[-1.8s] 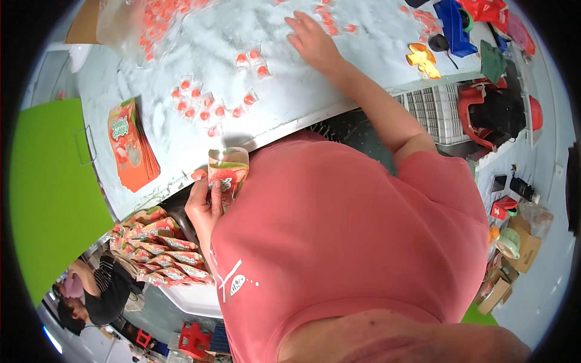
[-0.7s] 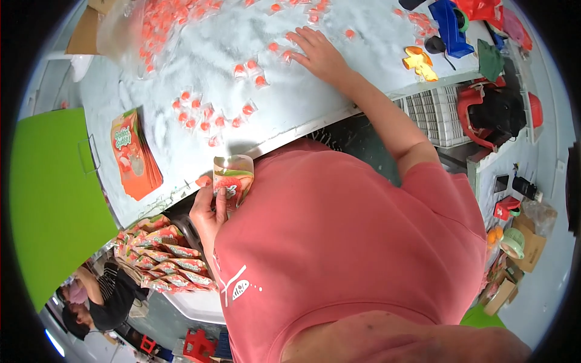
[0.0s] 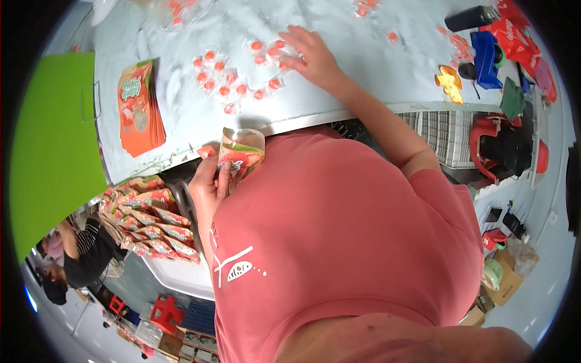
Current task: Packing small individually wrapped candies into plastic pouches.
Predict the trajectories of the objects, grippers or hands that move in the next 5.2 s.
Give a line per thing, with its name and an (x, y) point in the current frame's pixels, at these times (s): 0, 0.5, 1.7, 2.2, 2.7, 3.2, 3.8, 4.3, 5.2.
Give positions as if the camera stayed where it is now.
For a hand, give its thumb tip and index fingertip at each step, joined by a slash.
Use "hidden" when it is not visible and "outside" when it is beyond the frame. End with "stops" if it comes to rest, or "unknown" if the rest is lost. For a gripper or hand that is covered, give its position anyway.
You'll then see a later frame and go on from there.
orange Peeled Fudge pouch: (240, 155) (225, 162) (205, 94) (211, 90) (211, 86) (201, 92) (195, 85) (172, 101) (153, 152)
handful of wrapped pink candies: (222, 78) (227, 78) (211, 65) (216, 60) (222, 55) hidden hidden hidden hidden
small bunch of wrapped pink candies: hidden (227, 112) (227, 112) (227, 112) (227, 112) (227, 112) (227, 112) (227, 112) (212, 90)
left hand: (228, 163)/(225, 155) (213, 169)/(208, 161) (198, 108)/(193, 97) (200, 96)/(194, 86) (201, 92)/(196, 83) (196, 93)/(189, 85) (174, 91)/(172, 86) (190, 109)/(158, 99) (144, 170)/(137, 164)
right hand: (285, 59)/(286, 33) (251, 105)/(227, 66) (210, 77)/(207, 68) (194, 63)/(202, 57) (192, 33)/(182, 39) (212, 75)/(192, 62) (211, 76)/(196, 72) (183, 111)/(167, 103) (208, 98)/(191, 69)

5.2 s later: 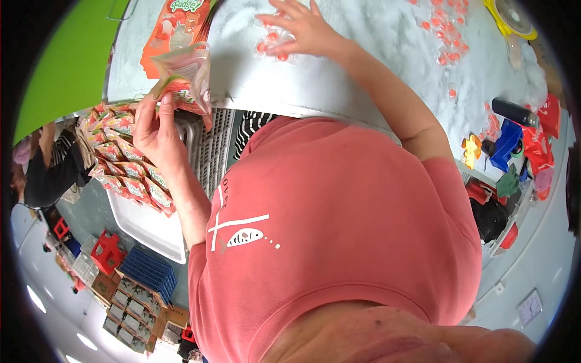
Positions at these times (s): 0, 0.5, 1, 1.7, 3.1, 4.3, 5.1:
orange Peeled Fudge pouch: (187, 82) (192, 84) (237, 67) (277, 50) (296, 47) (303, 75) (280, 89)
small bunch of wrapped pink candies: (273, 46) (265, 44) (281, 31) outside hidden hidden hidden
left hand: (167, 97)/(161, 87) (176, 95)/(170, 85) (224, 67)/(221, 50) (264, 45)/(264, 29) (281, 44)/(279, 30) (289, 59)/(300, 51) (257, 74)/(266, 60)
right hand: (267, 52)/(264, 15) (262, 58)/(260, 50) (271, 43)/(271, 35) outside (336, 24)/(327, 8) (322, 88)/(307, 76) (314, 64)/(306, 52)

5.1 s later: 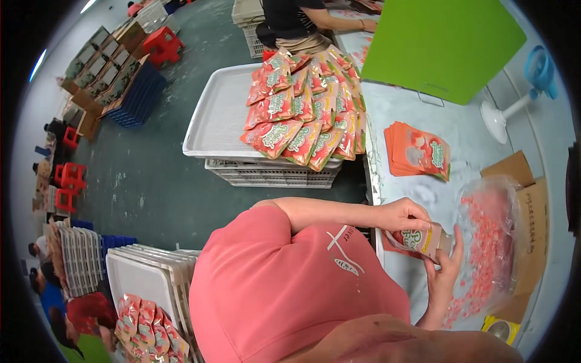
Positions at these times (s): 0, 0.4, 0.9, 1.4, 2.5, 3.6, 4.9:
orange Peeled Fudge pouch: (414, 240) (403, 239) (402, 240) (404, 245) (257, 114) (249, 118) (251, 119)
orange Peeled Fudge pouch: (427, 153) (427, 153) (427, 153) (427, 153) (427, 153) (432, 159) (386, 196)
left hand: (425, 228)/(429, 229) (418, 225)/(420, 224) (415, 233)/(420, 231) (403, 225)/(410, 222) (245, 107)/(242, 99) (245, 117)/(243, 103) (401, 236)/(398, 235)
right hand: (431, 253)/(440, 248) (426, 255)/(429, 249) (424, 249)/(429, 240) (423, 250)/(424, 249) (421, 206)/(418, 200) (451, 176)/(451, 177) (406, 238)/(408, 236)

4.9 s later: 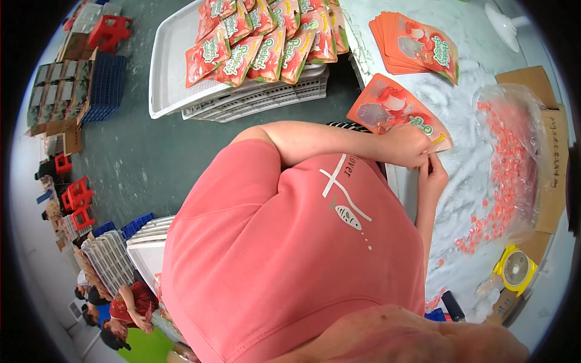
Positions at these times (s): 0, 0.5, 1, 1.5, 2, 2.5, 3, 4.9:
orange Peeled Fudge pouch: (398, 111) (436, 147) (432, 181) (410, 181) (413, 157) (402, 125) (402, 118) (393, 113)
wrapped pink candy: hidden hidden hidden hidden (454, 199) (445, 182) stops
wrapped pink candy: hidden hidden hidden hidden (465, 195) (453, 174) stops
left hand: (420, 158)/(417, 155) (421, 171)/(416, 168) (420, 189)/(443, 184) (425, 170)/(421, 169) (423, 153)/(424, 153) (408, 119)/(419, 121) (402, 112)/(412, 112) (395, 108)/(407, 108)
right hand: (426, 157)/(428, 155) (423, 163)/(418, 156) (416, 180)/(419, 167) (449, 242)/(459, 247) (451, 194)/(466, 193) (447, 224)/(452, 219) (462, 213)/(468, 209) (463, 221)/(471, 218)

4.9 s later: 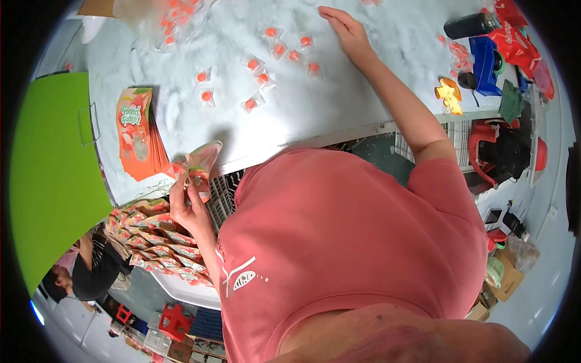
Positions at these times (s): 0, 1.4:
right hand: (328, 21)/(321, 8) outside

